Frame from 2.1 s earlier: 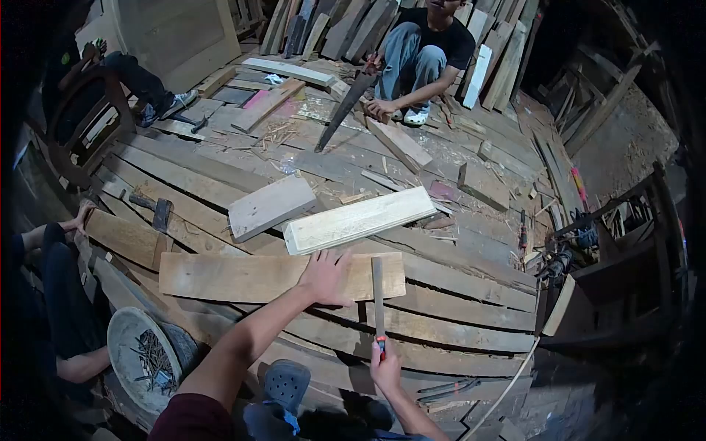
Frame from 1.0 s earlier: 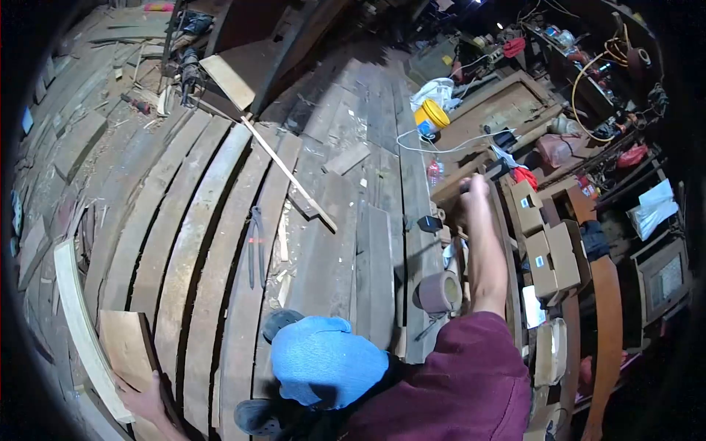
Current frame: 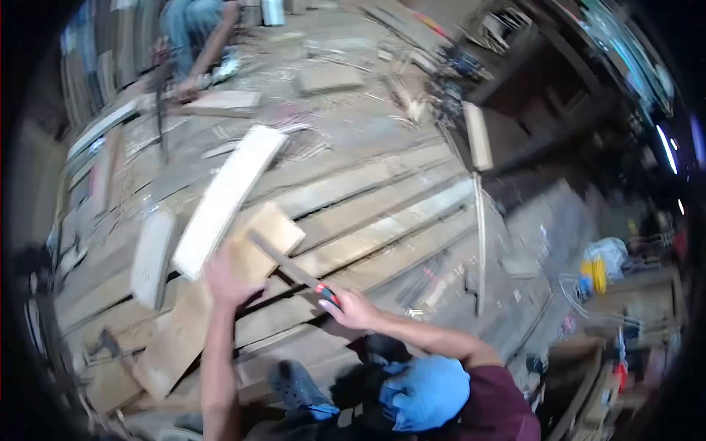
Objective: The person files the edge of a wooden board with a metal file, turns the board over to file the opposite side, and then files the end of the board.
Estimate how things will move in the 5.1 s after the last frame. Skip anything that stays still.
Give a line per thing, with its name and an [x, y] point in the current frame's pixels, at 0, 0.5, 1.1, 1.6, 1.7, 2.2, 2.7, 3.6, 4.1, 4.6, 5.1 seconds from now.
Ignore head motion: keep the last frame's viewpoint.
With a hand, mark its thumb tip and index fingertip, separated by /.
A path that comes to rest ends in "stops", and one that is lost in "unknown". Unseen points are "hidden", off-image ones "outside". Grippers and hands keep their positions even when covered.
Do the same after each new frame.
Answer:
metal file with red and black handle: [293, 269] [281, 258] [280, 255] [287, 259] [280, 254] [277, 258] [285, 259] [297, 242] [294, 228] [306, 238] [306, 240]
right hand: [321, 303]/[320, 288] [312, 289]/[316, 288] [305, 285]/[309, 282] [312, 294]/[318, 292] [303, 287]/[310, 284] [302, 289]/[307, 286] [312, 291]/[315, 287] [318, 278]/[323, 276] [317, 263]/[324, 262] [328, 272]/[332, 270] [326, 273]/[331, 270]

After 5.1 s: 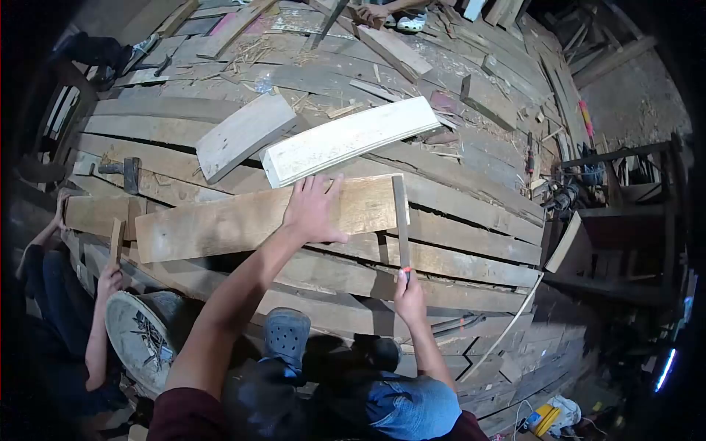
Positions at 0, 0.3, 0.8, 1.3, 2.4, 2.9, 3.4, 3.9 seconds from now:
metal file with red and black handle: [403, 229] [404, 232] [403, 226] [400, 220] [390, 214] [382, 214] [389, 233] [384, 216]
long tan wooden board: [269, 219] [268, 218] [277, 217] [294, 214] [364, 204] [305, 212] [269, 219] [244, 220]
left hand: [344, 239]/[339, 174] [344, 238]/[340, 174] [342, 238]/[341, 177] [330, 228]/[335, 171] [355, 236]/[364, 186] [338, 232]/[336, 177] [341, 238]/[334, 181] [346, 244]/[332, 183]
right hand: [400, 269]/[402, 269] [402, 274]/[402, 275] [402, 266]/[403, 265] [403, 256]/[398, 257] [379, 248]/[378, 247] [378, 253]/[374, 256] [389, 279]/[394, 277] [388, 264]/[394, 265]

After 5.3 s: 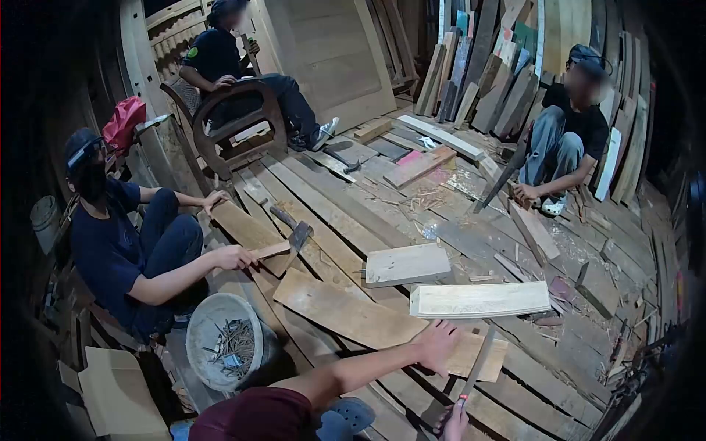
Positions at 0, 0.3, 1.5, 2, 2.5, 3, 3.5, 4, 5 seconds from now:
metal file with red and black handle: [477, 369] [476, 370] [479, 373] [467, 381] [479, 385] [493, 369] [491, 381] [481, 385] [486, 373]
long tan wooden board: [383, 325] [384, 327] [384, 326] [400, 332] [407, 338] [406, 338] [409, 337] [406, 338] [400, 335]
right hand: [459, 401]/[445, 408] [457, 402]/[444, 411] [458, 406]/[447, 411] [446, 417]/[455, 410] [457, 418]/[471, 410] [471, 402]/[478, 397] [467, 413]/[477, 407] [459, 417]/[469, 410] [488, 386]/[464, 404]

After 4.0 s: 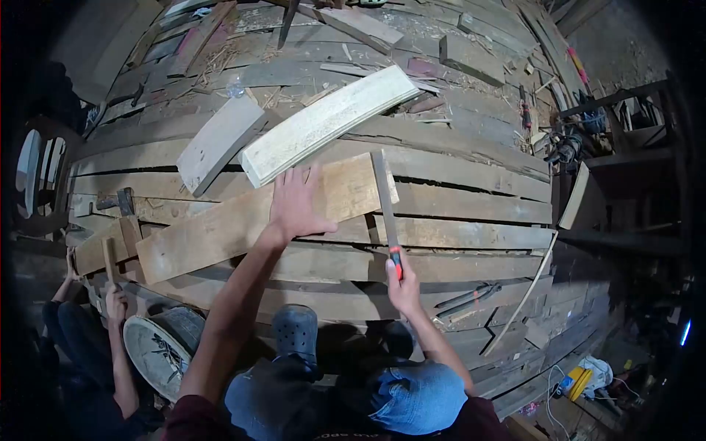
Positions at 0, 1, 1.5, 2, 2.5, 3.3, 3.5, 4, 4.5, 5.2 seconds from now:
metal file with red and black handle: [387, 212] [382, 198] [383, 196] [382, 198] [381, 196] [384, 204] [385, 205] [390, 198] [393, 189] [389, 205]
right hand: [389, 260]/[394, 245] [394, 211]/[383, 243] [391, 213]/[387, 247] [391, 226]/[383, 247] [387, 226]/[383, 250] [389, 225]/[382, 248] [387, 227]/[383, 253] [392, 213]/[384, 243] [398, 202]/[389, 233] [388, 220]/[376, 241]

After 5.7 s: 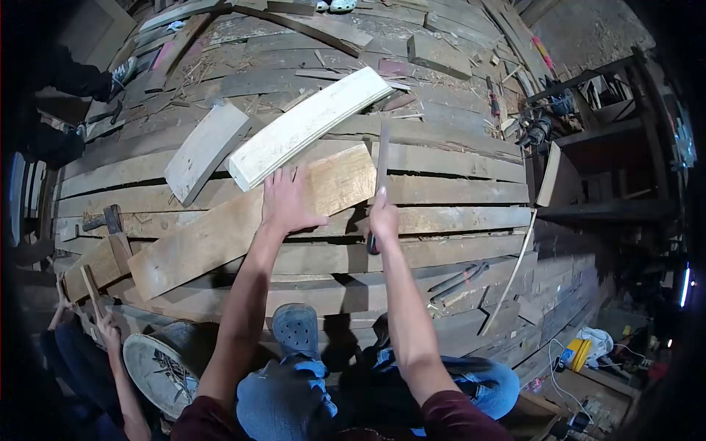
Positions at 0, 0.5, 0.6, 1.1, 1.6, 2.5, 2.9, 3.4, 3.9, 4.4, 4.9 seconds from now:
metal file with red and black handle: [382, 176] [377, 181] [376, 196] [381, 197] [374, 206] [372, 189] [364, 202] [359, 187] [355, 197] [362, 213] [356, 203]
right hand: [382, 188]/[367, 219] [378, 192]/[364, 220] [375, 207]/[364, 235] [377, 211]/[368, 235] [374, 219]/[361, 246] [373, 199]/[362, 227] [365, 220]/[359, 246] [363, 198]/[357, 230] [361, 213]/[362, 233] [369, 229]/[371, 256] [362, 221]/[363, 248]

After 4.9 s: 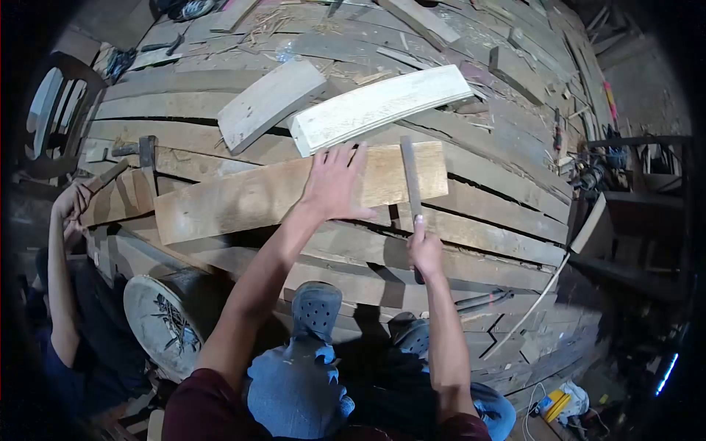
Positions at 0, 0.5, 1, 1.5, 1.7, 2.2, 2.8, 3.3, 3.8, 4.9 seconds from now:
metal file with red and black handle: [415, 198] [425, 201] [460, 213] [459, 200] [453, 222] [448, 229] [448, 213] [461, 214] [451, 230] [453, 238]
long tan wooden board: [300, 191] [311, 190] [356, 187] [358, 186] [357, 186] [357, 186] [357, 189] stops
left hand: [368, 212]/[361, 143] [326, 219]/[321, 155] [380, 211]/[382, 150] stops
right hand: [418, 218]/[409, 245] [432, 229]/[435, 242] [453, 246]/[462, 231] [455, 229]/[467, 213] [450, 255]/[463, 236] [445, 263]/[458, 243] [447, 252]/[458, 235] [460, 254]/[469, 236] [451, 266]/[462, 247] [446, 280]/[450, 273]

